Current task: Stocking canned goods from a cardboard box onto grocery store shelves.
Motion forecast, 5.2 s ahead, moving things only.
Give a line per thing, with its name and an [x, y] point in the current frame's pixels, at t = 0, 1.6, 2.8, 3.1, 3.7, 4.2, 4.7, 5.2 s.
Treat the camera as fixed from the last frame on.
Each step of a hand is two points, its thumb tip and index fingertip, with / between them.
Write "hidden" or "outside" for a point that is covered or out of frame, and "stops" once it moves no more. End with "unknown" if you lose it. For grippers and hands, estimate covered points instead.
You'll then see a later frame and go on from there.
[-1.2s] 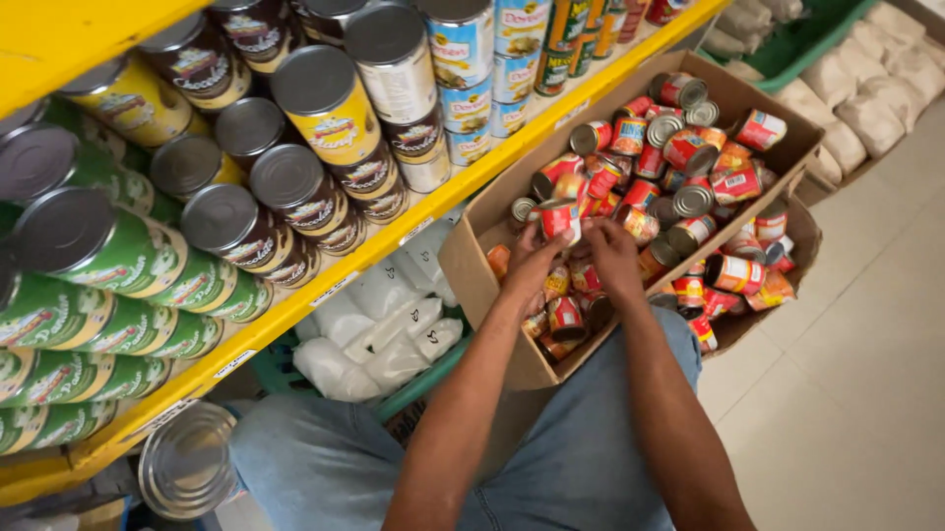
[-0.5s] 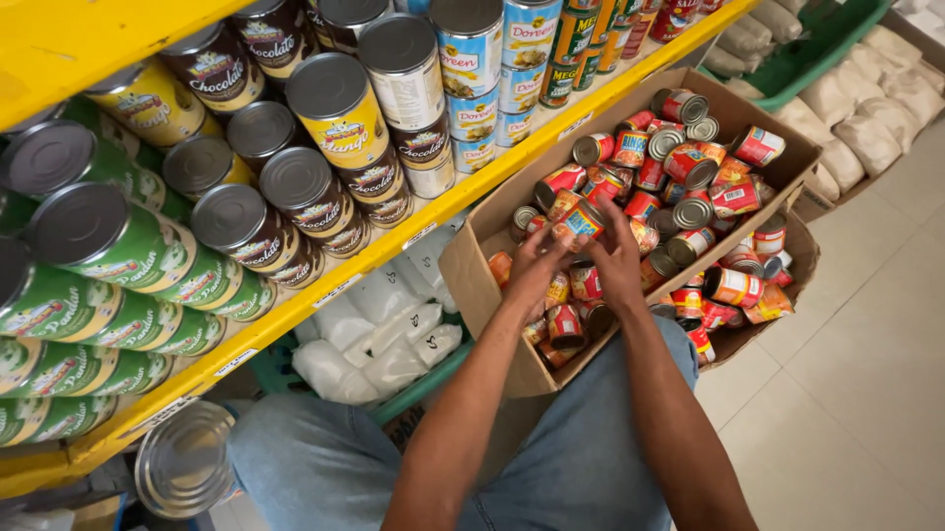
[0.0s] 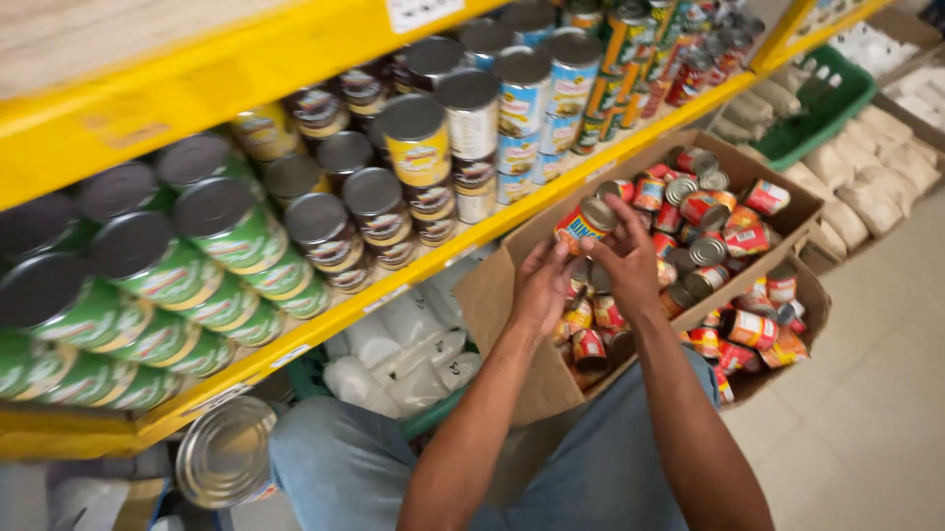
small red Bingo corned beef can: hidden hidden hidden hidden [628, 241] [624, 245] [589, 269] [590, 259]
left hand: [561, 248]/[564, 226] outside [59, 131]/[131, 140] [532, 236]/[535, 224] [577, 278]/[580, 279] [575, 280]/[572, 275] [580, 268]/[578, 252] [573, 266]/[577, 257]
right hand: [586, 243]/[605, 197] outside unknown

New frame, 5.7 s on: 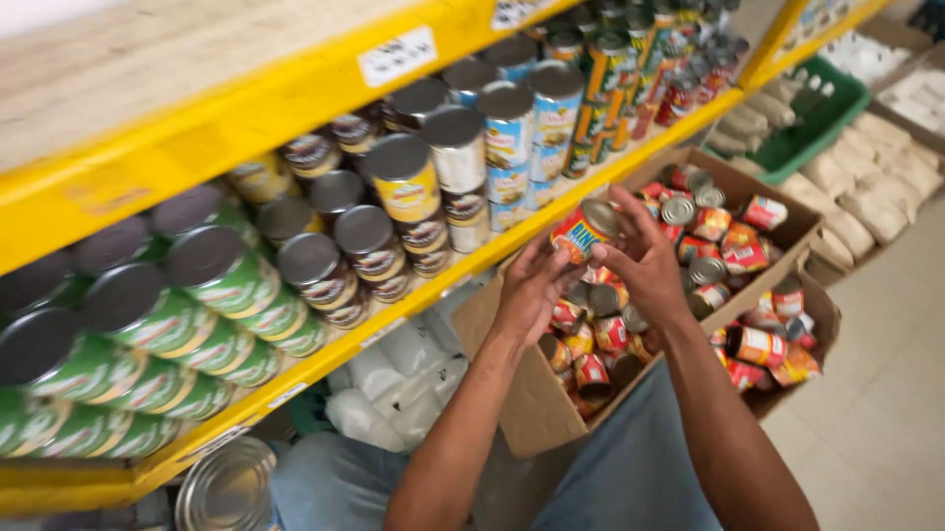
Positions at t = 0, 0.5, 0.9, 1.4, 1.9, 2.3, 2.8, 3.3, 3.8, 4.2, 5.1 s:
small red Bingo corned beef can: [585, 232] [437, 81] outside hidden outside hidden hidden hidden hidden hidden hidden
left hand: [560, 251]/[565, 223] [401, 159]/[385, 83] outside outside outside outside [329, 168]/[391, 143] [608, 309]/[621, 310] [582, 323]/[588, 325] stops
right hand: [596, 249]/[613, 189] [440, 150]/[444, 44] outside unknown

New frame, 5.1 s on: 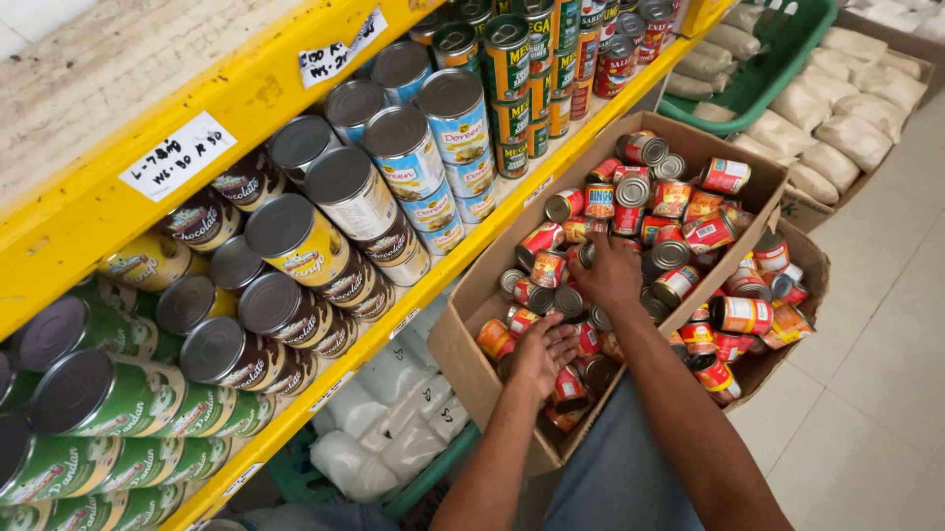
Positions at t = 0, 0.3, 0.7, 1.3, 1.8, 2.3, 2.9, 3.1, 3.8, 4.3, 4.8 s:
small red Bingo corned beef can: [594, 252] [592, 255] [594, 255] [585, 242] [552, 278] [494, 257] outside hidden hidden hidden hidden
left hand: [550, 319]/[561, 319] [549, 319]/[560, 319] [552, 320]/[563, 319] [551, 300]/[560, 292] [529, 294]/[548, 285] [454, 284]/[473, 240] outside unknown
right hand: [571, 263]/[589, 235] [572, 262]/[591, 236] [573, 263]/[591, 237] [592, 256]/[580, 241] [543, 291]/[552, 256] [504, 281]/[504, 221] unknown

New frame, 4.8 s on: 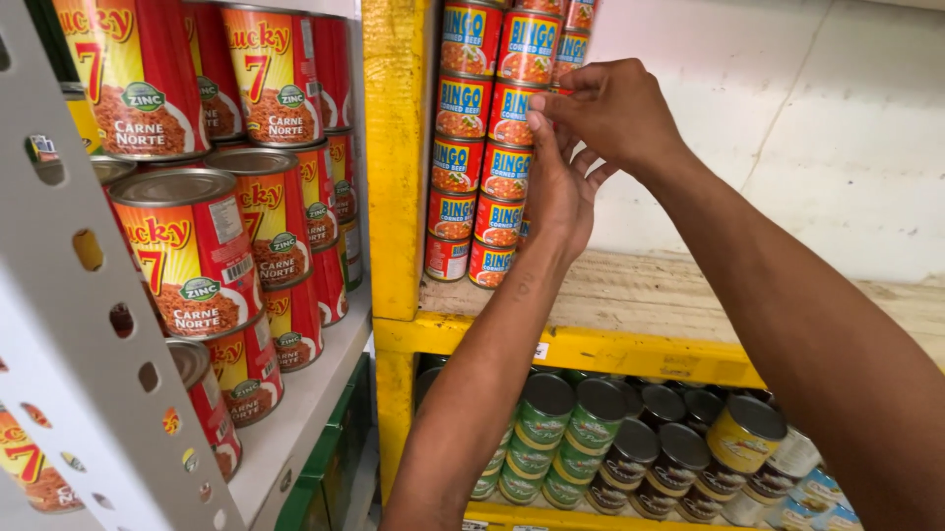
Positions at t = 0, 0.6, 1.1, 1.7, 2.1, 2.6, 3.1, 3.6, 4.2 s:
left hand: [528, 116]/[581, 97] [787, 319]/[799, 315] outside outside outside outside outside outside outside/[837, 510]
right hand: [539, 105]/[557, 104] [813, 271]/[823, 252] outside outside outside outside outside outside outside/[866, 512]

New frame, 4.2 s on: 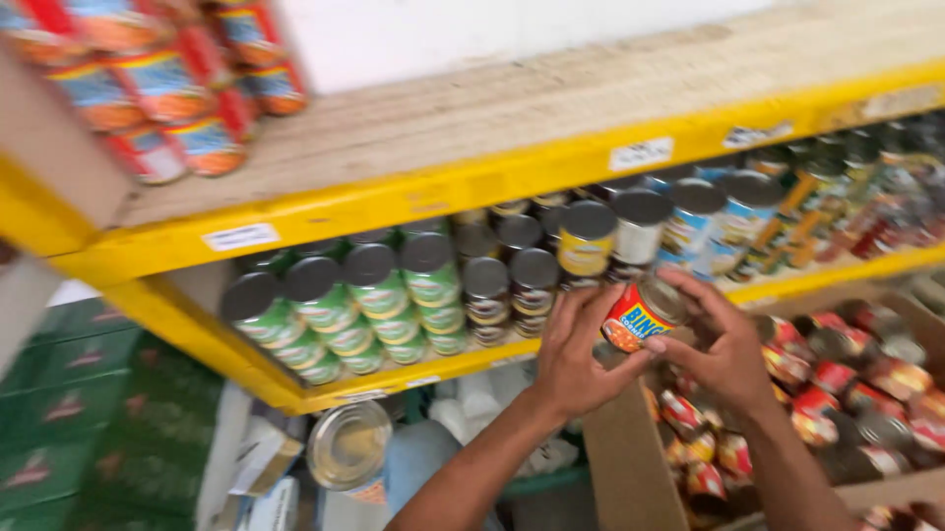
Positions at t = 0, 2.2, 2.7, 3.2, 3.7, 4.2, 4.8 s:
small red Bingo corned beef can: [639, 314] outside hidden hidden hidden hidden hidden
left hand: [651, 350]/[618, 287] outside unknown
right hand: [654, 343]/[665, 277] outside unknown

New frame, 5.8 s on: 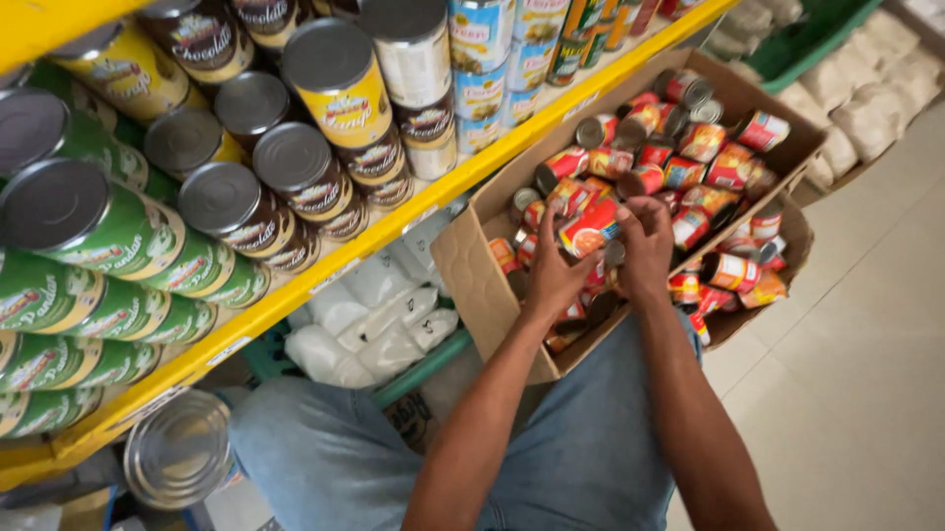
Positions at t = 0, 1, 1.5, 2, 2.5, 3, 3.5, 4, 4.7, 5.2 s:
small red Bingo corned beef can: [589, 227] [577, 220] [546, 218] [508, 219] [508, 219] [508, 219] hidden hidden hidden hidden
small red Bingo corned beef can: hidden hidden hidden hidden [608, 251] [570, 252] [526, 236] outside hidden hidden
left hand: [600, 255]/[554, 204] [580, 247]/[557, 237] [546, 237]/[543, 241] [558, 249]/[558, 253] [569, 253]/[571, 258] [541, 238]/[569, 255] [490, 238]/[529, 236] outside unknown
right hand: [620, 213]/[628, 209] [613, 218]/[613, 208] [680, 236]/[699, 217] [660, 246]/[679, 230] [605, 260]/[625, 238] [567, 278]/[584, 222] [528, 270]/[544, 212] [2, 354]/outside unknown

